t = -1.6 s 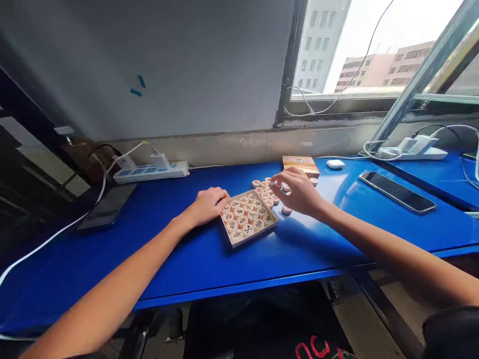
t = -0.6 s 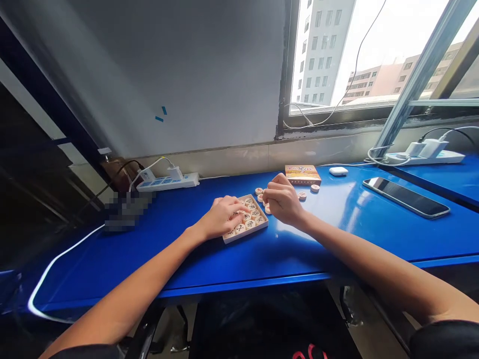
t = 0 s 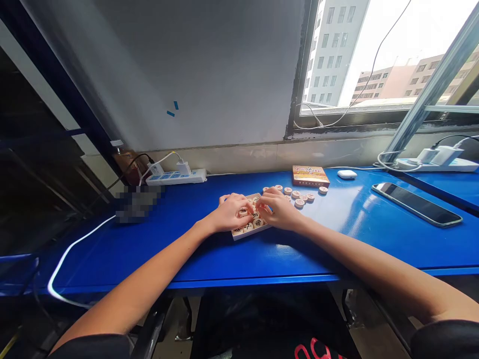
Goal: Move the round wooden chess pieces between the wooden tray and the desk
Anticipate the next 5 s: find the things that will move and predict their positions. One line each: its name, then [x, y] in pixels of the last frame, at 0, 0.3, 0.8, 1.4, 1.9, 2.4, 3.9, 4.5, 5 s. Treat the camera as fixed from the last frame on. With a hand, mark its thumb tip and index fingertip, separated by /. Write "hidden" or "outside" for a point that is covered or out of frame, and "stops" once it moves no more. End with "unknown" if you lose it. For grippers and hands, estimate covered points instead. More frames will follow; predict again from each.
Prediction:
square wooden tray: [249, 217] [246, 216] [252, 215] [234, 205] [236, 205] [236, 204] [237, 205] [240, 205] [257, 227]
bunch of round wooden chess pieces: [295, 195] [295, 195] [295, 195] [295, 195] [295, 195] [295, 195] [304, 196] [329, 202] [329, 202]
round wooden chess piece: [260, 207] [261, 213] [270, 200] [270, 217] [261, 215] [259, 211] [269, 192] [284, 192] [297, 192]
left hand: [253, 218]/[252, 216] [248, 210]/[248, 213] [249, 210]/[250, 214] [228, 204]/[233, 206] [229, 203]/[234, 206] [230, 204]/[234, 206] [231, 204]/[235, 205] [237, 206]/[239, 193] [257, 225]/[265, 210]
right hand: [262, 209]/[258, 213] [254, 218]/[257, 219] [264, 201]/[263, 201] [265, 218]/[261, 218] [261, 217]/[263, 218] [262, 212]/[260, 211] [276, 198]/[271, 189] [273, 194]/[272, 189] [263, 228]/[259, 225]

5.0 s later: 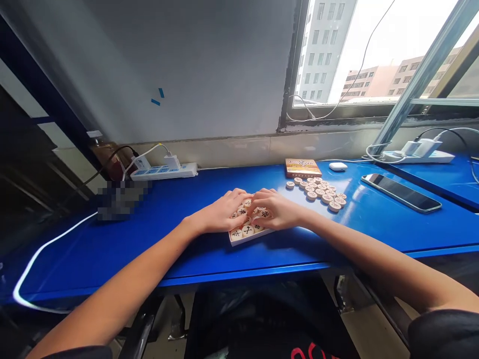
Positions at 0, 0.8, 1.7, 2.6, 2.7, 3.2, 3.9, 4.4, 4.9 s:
square wooden tray: [249, 220] [250, 220] [251, 220] [251, 218] [252, 220] [249, 219] [235, 208] stops
round wooden chess piece: hidden [248, 209] [256, 201] [284, 201] stops
round wooden chess piece: hidden hidden hidden hidden [262, 210] [260, 209] [272, 189] stops
left hand: [249, 218]/[257, 202] [248, 217]/[254, 193] [248, 217]/[254, 196] [248, 217]/[254, 199] [248, 218]/[256, 200] [248, 218]/[255, 202] [228, 210]/[233, 197] [230, 212]/[236, 201] [230, 212]/[238, 200]
right hand: [255, 221]/[251, 218] [251, 206]/[248, 206] [261, 204]/[261, 200] [272, 193]/[271, 187] [264, 211]/[264, 208] [263, 217]/[257, 212] [283, 144]/[280, 129] [250, 212]/[246, 208] [246, 205]/[239, 206]

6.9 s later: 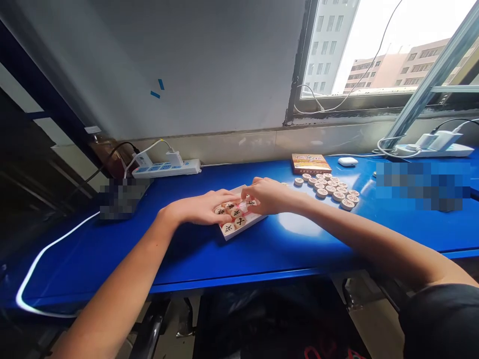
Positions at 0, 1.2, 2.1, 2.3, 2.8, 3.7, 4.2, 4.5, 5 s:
square wooden tray: [241, 212] [238, 217] [249, 226] stops
round wooden chess piece: [253, 202] [269, 197] [292, 188] stops
round wooden chess piece: [244, 195] [244, 195] [258, 206] [260, 199] [291, 198] [286, 194] [280, 193] [276, 192] [280, 206]
left hand: [233, 220]/[242, 201] [238, 222]/[244, 203] [252, 229]/[255, 208] [254, 227]/[253, 198] [252, 227]/[252, 207] stops
right hand: [251, 206]/[245, 202] [265, 200]/[261, 198] [261, 211]/[252, 209] [261, 204]/[253, 200] [289, 164]/[285, 159] [287, 189]/[284, 186] [278, 196]/[279, 199] [291, 163]/[291, 155] [284, 213]/[274, 208]

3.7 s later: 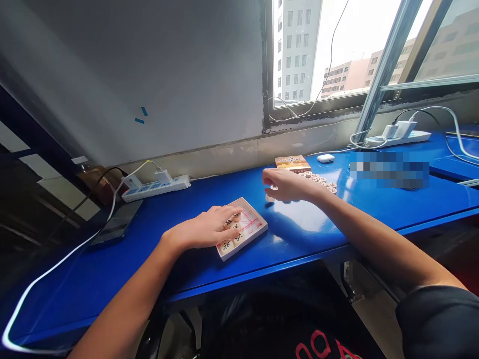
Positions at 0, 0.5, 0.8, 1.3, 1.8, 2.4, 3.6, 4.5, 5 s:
round wooden chess piece: [269, 194] [266, 195] [259, 194] [266, 207] [266, 176] [274, 229] [293, 223] [267, 199] [267, 199]
right hand: [271, 190]/[268, 188] [265, 199]/[267, 201] [268, 166]/[268, 159] [271, 213]/[262, 210] [268, 172]/[267, 176] [271, 233]/[264, 220] [286, 228]/[282, 219] [260, 204]/[260, 202] [261, 203]/[259, 202]

